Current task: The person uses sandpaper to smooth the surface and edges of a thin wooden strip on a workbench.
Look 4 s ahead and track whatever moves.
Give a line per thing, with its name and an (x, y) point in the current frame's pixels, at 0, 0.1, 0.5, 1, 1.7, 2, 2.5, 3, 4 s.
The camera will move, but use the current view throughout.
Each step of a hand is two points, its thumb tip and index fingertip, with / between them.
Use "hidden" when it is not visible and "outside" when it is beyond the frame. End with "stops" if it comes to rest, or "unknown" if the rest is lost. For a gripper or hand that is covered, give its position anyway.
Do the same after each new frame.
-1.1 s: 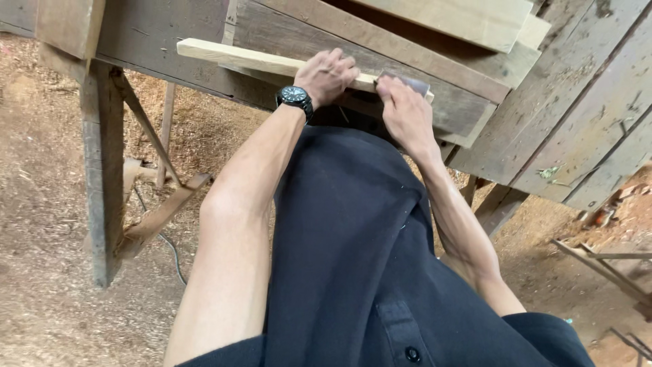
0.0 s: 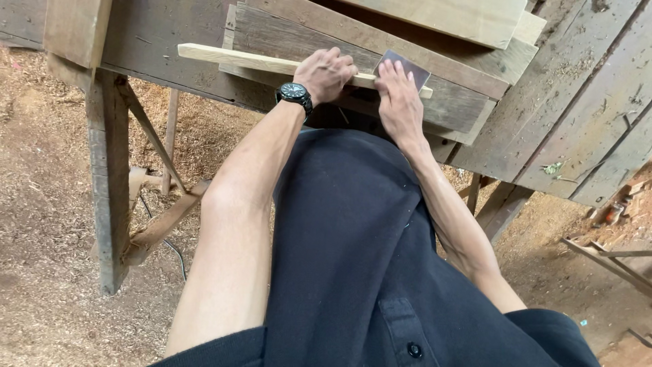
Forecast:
right hand: (379, 84)/(380, 64) (378, 90)/(381, 69) (382, 92)/(382, 71) (383, 82)/(377, 81) (378, 90)/(378, 71) (379, 87)/(379, 65) (381, 85)/(376, 70) (381, 81)/(375, 80) (379, 88)/(379, 67)

